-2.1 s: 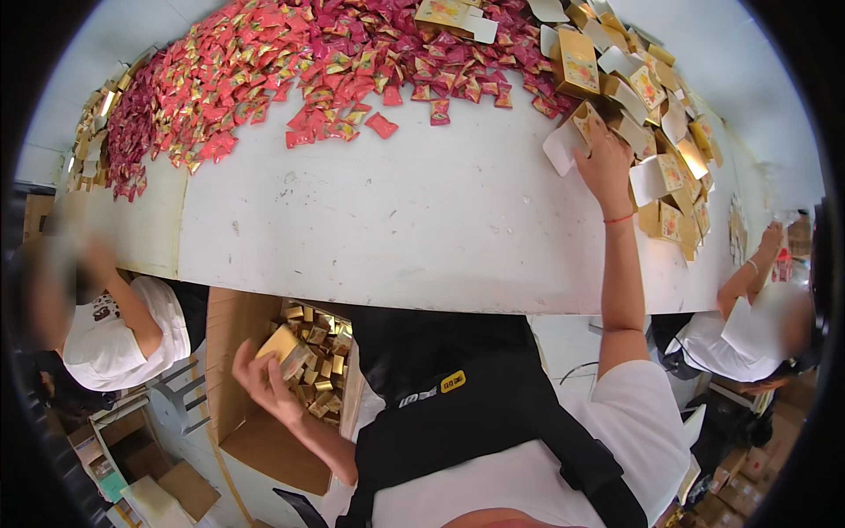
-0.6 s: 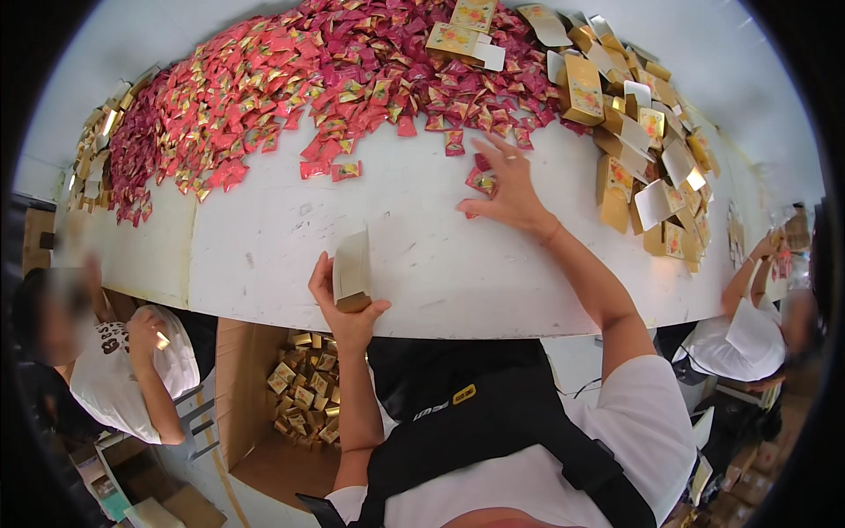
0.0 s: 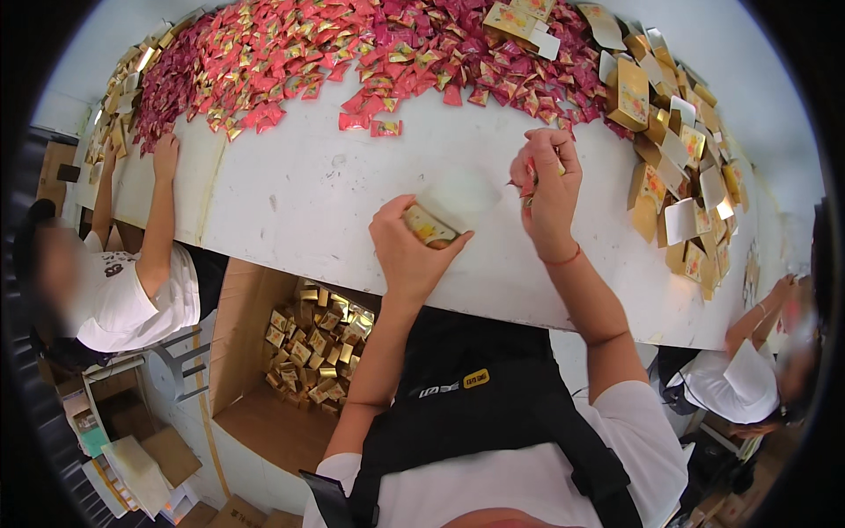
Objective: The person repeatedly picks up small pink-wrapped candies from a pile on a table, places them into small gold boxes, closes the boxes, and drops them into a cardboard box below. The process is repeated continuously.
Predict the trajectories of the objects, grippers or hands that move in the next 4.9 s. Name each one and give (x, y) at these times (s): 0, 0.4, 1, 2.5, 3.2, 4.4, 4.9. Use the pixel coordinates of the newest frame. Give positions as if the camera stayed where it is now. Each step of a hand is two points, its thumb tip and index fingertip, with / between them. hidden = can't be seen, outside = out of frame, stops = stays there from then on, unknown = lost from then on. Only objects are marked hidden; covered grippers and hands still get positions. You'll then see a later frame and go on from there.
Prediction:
gold floral candy box: (430, 224) (452, 227) (470, 234) (474, 250) (469, 244) hidden hidden
gold floral candy box: (646, 195) (646, 195) (646, 195) (646, 195) (646, 195) (368, 223) (364, 227)
handful of pink-wrapped candies: (531, 178) (469, 202) (467, 239) hidden hidden hidden hidden
handful of pink-wrapped candies: hidden hidden hidden hidden hidden (357, 121) (381, 135)
left hand: (465, 234)/(408, 197) (483, 237)/(431, 206) (476, 263)/(432, 220) (468, 265)/(471, 247) (468, 273)/(475, 252) (403, 240)/(348, 213) (401, 243)/(348, 214)
right hand: (516, 144)/(510, 150) (479, 166)/(468, 161) (484, 227)/(468, 198) (488, 252)/(474, 238) (514, 241)/(506, 218) (361, 150)/(357, 102) (378, 143)/(388, 137)

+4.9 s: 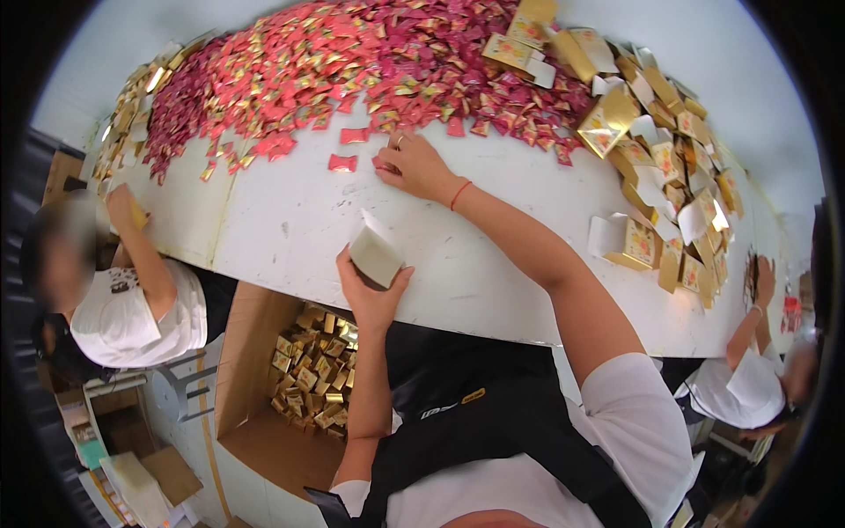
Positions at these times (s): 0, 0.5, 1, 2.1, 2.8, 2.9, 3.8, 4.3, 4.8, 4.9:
gold floral candy box: (375, 255) (378, 258) (377, 258) (449, 248) (424, 262) (420, 266) (447, 284) (453, 282) (463, 274) (463, 279)
handful of pink-wrapped candies: (388, 166) (449, 169) (511, 175) (455, 248) (420, 252) (420, 266) hidden hidden hidden hidden
left hand: (410, 270)/(359, 243) (408, 272)/(359, 245) (407, 272)/(358, 245) (473, 260)/(423, 231) (465, 263)/(391, 247) (469, 265)/(389, 250) (434, 275)/(441, 263) (430, 288)/(448, 275) (452, 305)/(457, 293) (454, 309)/(459, 295)
right hand: (386, 175)/(395, 168) (528, 161)/(535, 131) (504, 186)/(525, 150) (492, 171)/(470, 169) (443, 248)/(430, 216) (458, 245)/(442, 208) (465, 293)/(450, 282) (465, 289)/(459, 288) (477, 295)/(467, 290) (475, 300)/(466, 294)

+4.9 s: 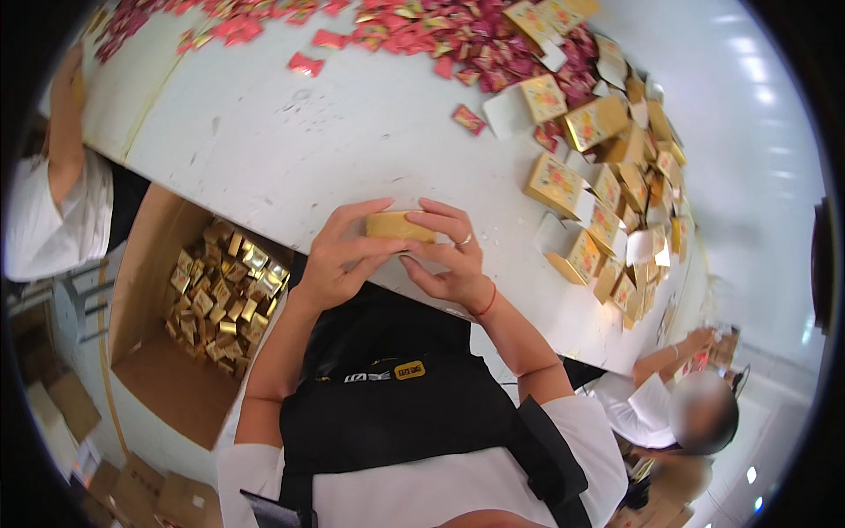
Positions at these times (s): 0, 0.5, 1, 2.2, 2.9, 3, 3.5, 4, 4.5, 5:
gold floral candy box: (400, 227) (196, 306) hidden hidden hidden hidden hidden hidden hidden hidden
gold floral candy box: (554, 183) (544, 181) (386, 192) (387, 197) (392, 199) (392, 200) (386, 194) (360, 173) (329, 186) (297, 181)
gold floral box with open white flap: (541, 99) (541, 99) (541, 99) (574, 105) (554, 130) stops
handful of pink-wrapped candies: hidden hidden hidden hidden (462, 107) (457, 110) (429, 110) (323, 52) (372, 91) (359, 99)
left hand: (385, 258)/(396, 244) (174, 286)/(167, 276) (395, 224)/(377, 162) (394, 229)/(378, 166) (397, 231)/(380, 167) (398, 231)/(380, 167) (399, 229)/(371, 162) (378, 210)/(331, 153) (357, 213)/(295, 163) (326, 210)/(268, 175)
right hand: (411, 254)/(405, 245) (535, 207)/(562, 167) (510, 88)/(519, 78) (523, 98)/(544, 80) (431, 129)/(482, 80) (434, 126)/(468, 84) (439, 120)/(437, 83) (318, 76)/(345, 32) (382, 148)/(411, 67) (312, 114)/(335, 54)

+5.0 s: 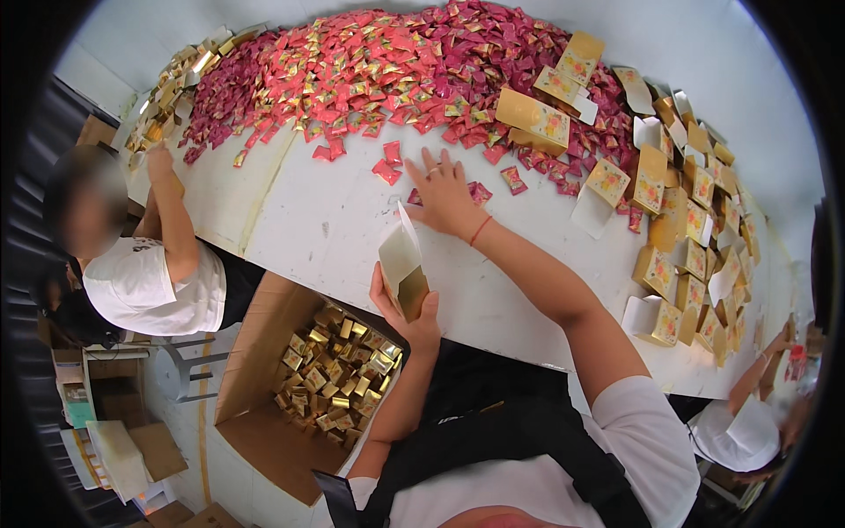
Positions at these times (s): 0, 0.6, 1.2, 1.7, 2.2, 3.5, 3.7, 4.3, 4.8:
gold floral candy box: (404, 271) (400, 277) (402, 276) (402, 274) (402, 276) (455, 270) (451, 275) (479, 265) (477, 279)
handful of pink-wrapped candies: (442, 195) (436, 196) (425, 196) (420, 201) (422, 209) (490, 222) (483, 234) (479, 259) (477, 283)
left hand: (432, 293)/(379, 268) (426, 295)/(375, 273) (426, 292)/(376, 271) (427, 292)/(378, 270) (427, 293)/(377, 270) (467, 281)/(422, 256) (466, 284)/(419, 264) (472, 295)/(434, 268) (453, 277)/(458, 262)
right hand: (406, 213)/(412, 159) (496, 180)/(493, 150) (439, 224)/(429, 166) (421, 221)/(419, 205) (421, 194)/(395, 177) (500, 178)/(490, 177) (488, 195)/(472, 198) (507, 258)/(494, 220) (487, 276)/(468, 256)

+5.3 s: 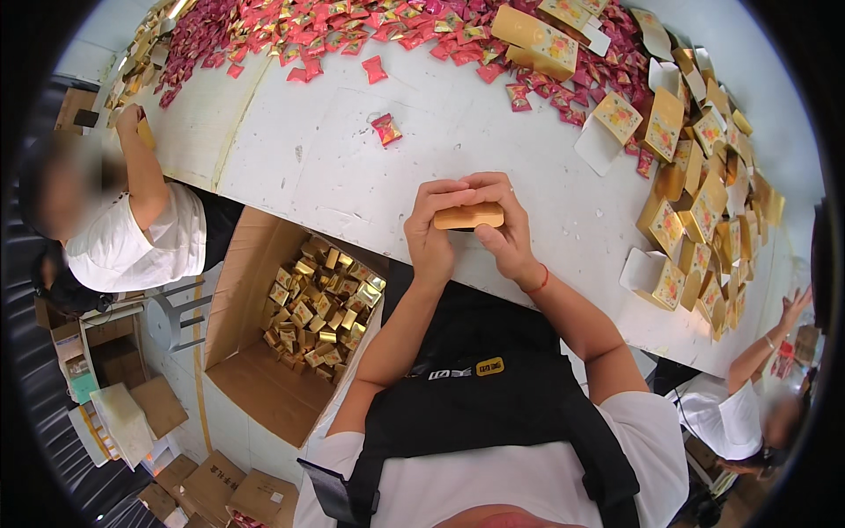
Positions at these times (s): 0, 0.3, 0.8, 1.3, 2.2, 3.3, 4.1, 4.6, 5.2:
gold floral candy box: (469, 216) (469, 216) (469, 213) (362, 265) hidden hidden hidden hidden hidden
gold floral candy box: (535, 36) (535, 36) (535, 36) (533, 31) (423, 181) (397, 189) (395, 189) (397, 187) (403, 184)
handful of pink-wrapped candies: hidden hidden hidden hidden (515, 96) (485, 114) (449, 106) (451, 112) (443, 129)
left hand: (449, 206)/(470, 195) (444, 215)/(465, 196) (456, 232)/(465, 213) (345, 273)/(337, 267) (425, 218)/(392, 188) (427, 210)/(360, 168) (426, 211)/(364, 165) (424, 210)/(355, 168) (438, 217)/(361, 168)
right hand: (479, 225)/(468, 200) (480, 220)/(473, 200) (480, 233)/(473, 220) (532, 75)/(547, 29) (509, 100)/(529, 72) (481, 130)/(489, 115) (443, 128)/(469, 68) (476, 91)/(481, 49) (438, 142)/(430, 126)

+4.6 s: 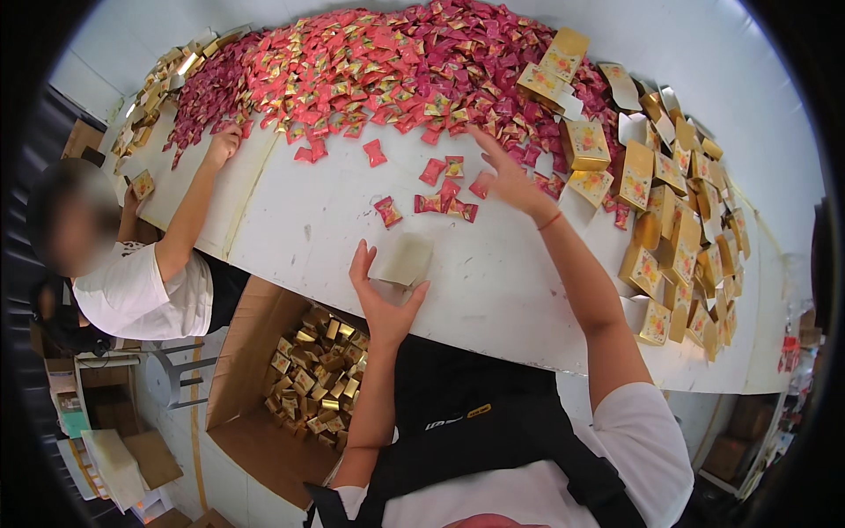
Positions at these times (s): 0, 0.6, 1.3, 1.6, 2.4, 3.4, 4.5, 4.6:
gold floral candy box: (400, 264) (405, 261) (443, 243) (461, 244) (491, 257) (486, 270) (489, 284) (489, 274)
handful of pink-wrapped candies: (445, 193) (438, 208) (468, 222) (470, 237) (507, 258) (485, 277) hidden hidden
left hand: (424, 284)/(362, 247) (438, 290)/(367, 247) (454, 269)/(413, 233) (469, 269)/(439, 233) (480, 275)/(465, 236) (465, 265)/(479, 249) (486, 284)/(490, 271) (489, 287)/(493, 275)
right hand: (467, 173)/(469, 130) (434, 220)/(426, 205) (459, 199)/(456, 199) (494, 205)/(470, 203) (536, 212)/(514, 202) (505, 259)/(482, 256) (496, 288)/(496, 275) (496, 293)/(499, 273)

